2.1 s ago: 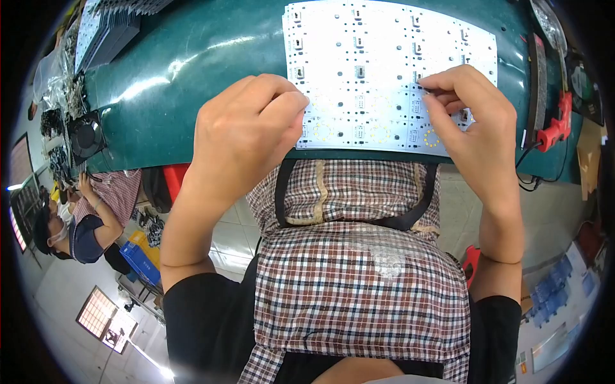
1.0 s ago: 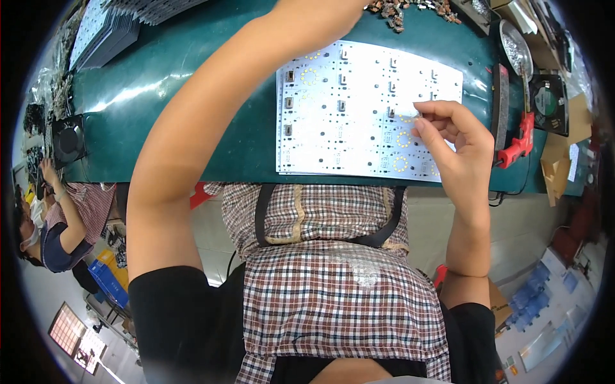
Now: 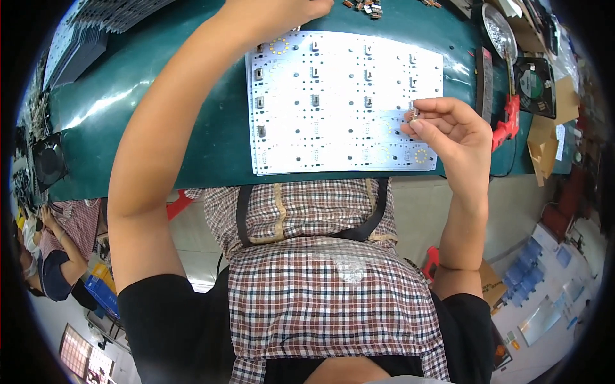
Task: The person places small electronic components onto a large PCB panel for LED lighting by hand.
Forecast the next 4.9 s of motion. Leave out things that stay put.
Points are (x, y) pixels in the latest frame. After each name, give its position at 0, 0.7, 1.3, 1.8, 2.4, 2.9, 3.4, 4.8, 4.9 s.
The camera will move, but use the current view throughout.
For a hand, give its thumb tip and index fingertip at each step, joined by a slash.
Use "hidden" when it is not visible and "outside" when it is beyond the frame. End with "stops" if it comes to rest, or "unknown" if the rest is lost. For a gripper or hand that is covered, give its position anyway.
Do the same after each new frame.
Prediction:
small metal slide switch: (414, 112) (403, 115) (397, 118) (393, 124) (387, 126) (387, 126) (388, 126) (375, 124) (374, 124)
small metal slide switch: hidden (280, 92) (283, 118) (315, 131) hidden hidden hidden (318, 127) (318, 127)
left hand: (327, 4)/outside (285, 100)/(286, 78) (276, 124)/(285, 98) (304, 135)/(315, 124) (303, 135)/(304, 128) (303, 130)/(310, 121) (301, 129)/(307, 122) (293, 2)/outside (293, 2)/outside
right hand: (415, 121)/(413, 103) (406, 121)/(408, 108) (404, 122)/(401, 107) (397, 129)/(397, 114) (388, 131)/(388, 117) stops

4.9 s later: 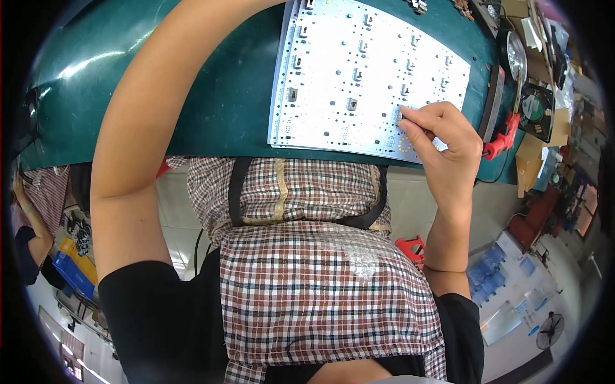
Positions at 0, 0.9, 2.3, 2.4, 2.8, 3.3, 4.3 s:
left hand: outside outside (271, 131)/(277, 116) (269, 130)/(275, 115) (264, 129)/(272, 116) (263, 129)/(269, 117) (260, 129)/(267, 120)
right hand: (404, 124)/(406, 108) (405, 128)/(409, 127) (430, 4)/(436, 3) (433, 2)/outside (439, 7)/(445, 0) (454, 30)/(461, 24) (455, 45)/(463, 40)

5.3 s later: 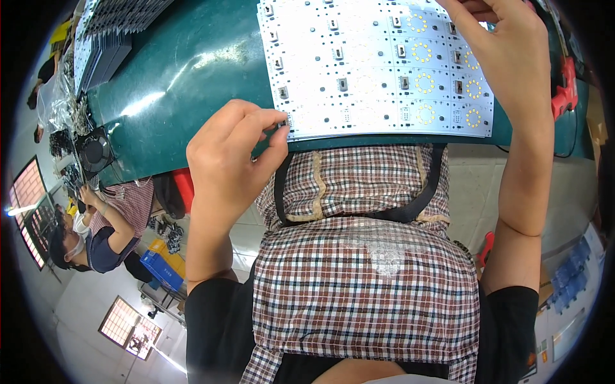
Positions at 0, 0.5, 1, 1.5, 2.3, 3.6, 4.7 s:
small metal slide switch: hidden (438, 1) (423, 36) (426, 35) (453, 59) (464, 116) (458, 111)
small metal slide switch: hidden hidden hidden hidden hidden (290, 39) (292, 60)
left hand: (277, 129)/(277, 121) (281, 129)/(279, 118) (280, 128)/(277, 116) (279, 124)/(286, 116) outside (262, 53)/(272, 29) (269, 76)/(278, 49)
right hand: outside (444, 10)/outside (429, 45)/(421, 23) (430, 47)/(428, 30) (458, 72)/(450, 45) (474, 124)/(470, 107) (472, 119)/(467, 105)

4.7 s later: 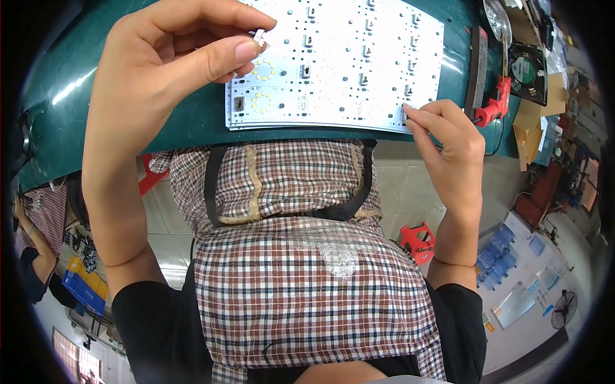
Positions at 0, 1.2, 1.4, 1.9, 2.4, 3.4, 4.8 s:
small metal slide switch: (260, 39) (299, 103) (296, 105) (298, 104) (300, 106) hidden hidden
left hand: (233, 50)/(246, 25) (283, 111)/(292, 96) (277, 110)/(290, 96) (277, 115)/(286, 102) (279, 113)/(289, 102) (280, 108)/(287, 102) (292, 101)/(286, 96)
right hand: (412, 122)/(410, 110) outside outside outside outside outside (395, 89)/(393, 70)

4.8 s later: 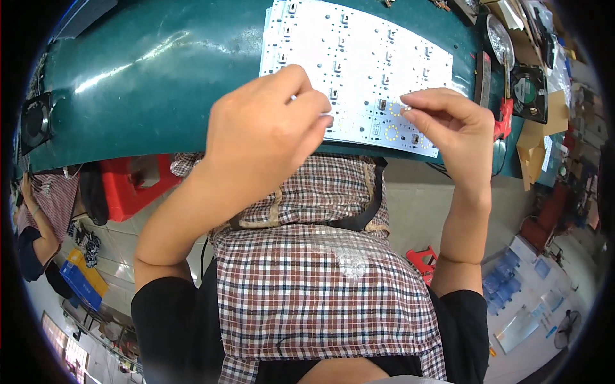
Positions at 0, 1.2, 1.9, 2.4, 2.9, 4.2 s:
small metal slide switch: (405, 106) (380, 131) (375, 130) stops
right hand: (408, 113)/(407, 95) (400, 138)/(400, 129) (392, 135)/(393, 132) (462, 112)/(461, 106) (446, 117)/(444, 106) unknown

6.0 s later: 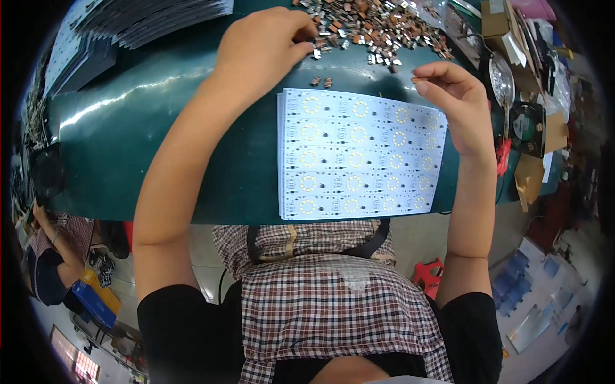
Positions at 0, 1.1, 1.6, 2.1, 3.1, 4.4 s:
small metal slide switch: (418, 80) (426, 113) (427, 115) (427, 117) (423, 115) hidden
small metal slide switch: hidden (332, 141) (332, 141) (332, 142) (331, 136) (283, 104)
left hand: (305, 44)/(307, 32) (324, 144)/(337, 131) (323, 145)/(335, 132) (323, 146)/(335, 133) (324, 139)/(335, 124) (279, 112)/(280, 99)
right hand: (419, 86)/(414, 70) (428, 120)/(428, 109) (430, 121)/(432, 111) (429, 123)/(432, 116) (428, 122)/(430, 115) (403, 53)/(408, 53)

